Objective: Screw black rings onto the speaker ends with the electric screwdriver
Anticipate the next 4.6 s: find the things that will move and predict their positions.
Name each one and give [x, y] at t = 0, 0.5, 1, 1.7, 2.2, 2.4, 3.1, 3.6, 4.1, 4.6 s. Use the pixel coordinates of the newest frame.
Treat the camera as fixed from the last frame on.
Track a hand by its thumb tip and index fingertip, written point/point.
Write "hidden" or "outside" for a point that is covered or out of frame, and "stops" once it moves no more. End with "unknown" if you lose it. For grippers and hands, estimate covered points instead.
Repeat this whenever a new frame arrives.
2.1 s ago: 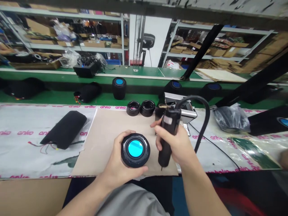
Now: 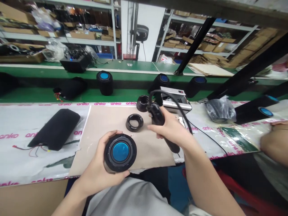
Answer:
black electric screwdriver: [164, 128] [151, 128] [148, 128] [151, 143] [160, 148] [151, 151] [164, 142] [132, 132] [140, 129] [141, 129]
black cylindrical speaker with blue end: [121, 152] [121, 145] [122, 146] [120, 140] [121, 140] [121, 141] [121, 142] [120, 141] [122, 141] [122, 141]
black plastic ring: [135, 121] [134, 121] [132, 119] [144, 144] [146, 151] [143, 152] [151, 144] [117, 143] [122, 140] [123, 141]
left hand: [127, 167]/[115, 132] [129, 165]/[119, 121] [127, 169]/[128, 126] [130, 157]/[118, 118] [129, 160]/[120, 116] [128, 163]/[118, 114] [129, 166]/[117, 116] [131, 159]/[122, 121] [133, 159]/[109, 114] [132, 161]/[115, 116]
right hand: [148, 126]/[150, 113] [138, 127]/[142, 108] [134, 127]/[139, 109] [153, 154]/[145, 133] [157, 158]/[150, 138] [153, 161]/[140, 142] [151, 154]/[154, 133] [129, 152]/[116, 124] [129, 152]/[125, 119] [131, 150]/[126, 122]

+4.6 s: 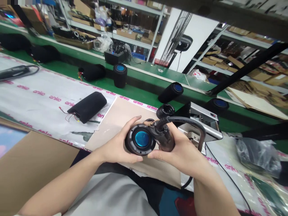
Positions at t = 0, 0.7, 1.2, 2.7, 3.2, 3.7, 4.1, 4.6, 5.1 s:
black electric screwdriver: [163, 136] [159, 136] outside hidden hidden hidden [280, 135] outside outside
black cylindrical speaker with blue end: [141, 140] [140, 139] [138, 138] [172, 147] stops
black plastic ring: [142, 140] [140, 139] [138, 138] [172, 147] stops
left hand: [144, 161]/[142, 114] [147, 169]/[140, 116] [145, 153]/[139, 123] [177, 165]/[173, 132] [178, 165]/[173, 132] [178, 165]/[172, 132] [179, 164]/[172, 131] [179, 165]/[172, 131] [179, 166]/[172, 131]
right hand: [148, 151]/[149, 124] [147, 151]/[147, 125] outside unknown

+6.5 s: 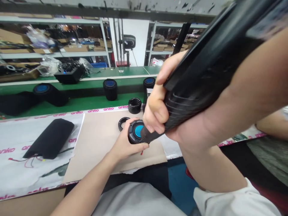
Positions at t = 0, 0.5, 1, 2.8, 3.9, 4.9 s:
black electric screwdriver: hidden hidden [230, 72] hidden [233, 103] [196, 90]
black cylindrical speaker with blue end: [138, 132] [131, 137] [141, 133] stops

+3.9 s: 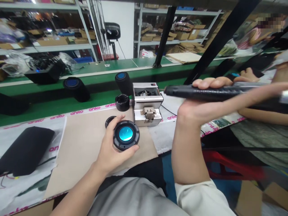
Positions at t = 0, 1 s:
black electric screwdriver: [216, 92] [177, 82]
right hand: [230, 67]/[193, 81] [172, 79]/[159, 95]

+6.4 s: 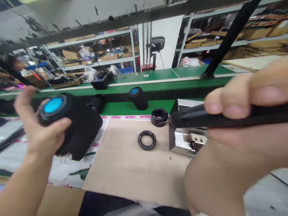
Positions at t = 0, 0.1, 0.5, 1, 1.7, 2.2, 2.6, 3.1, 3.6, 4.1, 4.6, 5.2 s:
black electric screwdriver: hidden [243, 101] [161, 132] [157, 146] [174, 173] [179, 174] [170, 178] [139, 168] [151, 159] [149, 167] [151, 167] [153, 163]
black cylindrical speaker with blue end: [68, 117] [88, 136] [120, 162] [120, 166] [132, 171] [131, 171] [130, 166] [124, 168] [129, 164] [130, 165] [131, 164] [126, 167]
black plastic ring: [147, 140] [147, 140] [147, 140] [142, 141] [154, 153] [157, 155] [145, 166] [126, 165] [129, 165] stops
left hand: [77, 118]/[40, 88] [98, 144]/[70, 111] [129, 185]/[114, 141] [120, 193]/[118, 140] [134, 204]/[140, 148] [135, 201]/[143, 161] [138, 196]/[131, 144] [139, 195]/[132, 144] [136, 197]/[131, 139] [137, 196]/[130, 138] [138, 196]/[131, 140] [138, 201]/[129, 141]

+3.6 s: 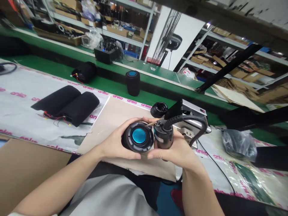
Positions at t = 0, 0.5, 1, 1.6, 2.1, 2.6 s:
black electric screwdriver: [163, 136] [160, 141] [163, 141] [158, 140] outside outside
black cylindrical speaker with blue end: [138, 137] [137, 138] [138, 138] [138, 138] [139, 138] [166, 146]
black plastic ring: [140, 137] [138, 138] [140, 138] [138, 138] [139, 138] [166, 146]
left hand: [142, 161]/[143, 118] [143, 161]/[140, 118] [142, 161]/[141, 119] [146, 163]/[142, 119] [145, 149]/[143, 124] [171, 160]/[170, 131]
right hand: [145, 153]/[146, 121] [136, 153]/[149, 126] [138, 153]/[148, 125] [141, 152]/[146, 129] outside outside/[250, 126]

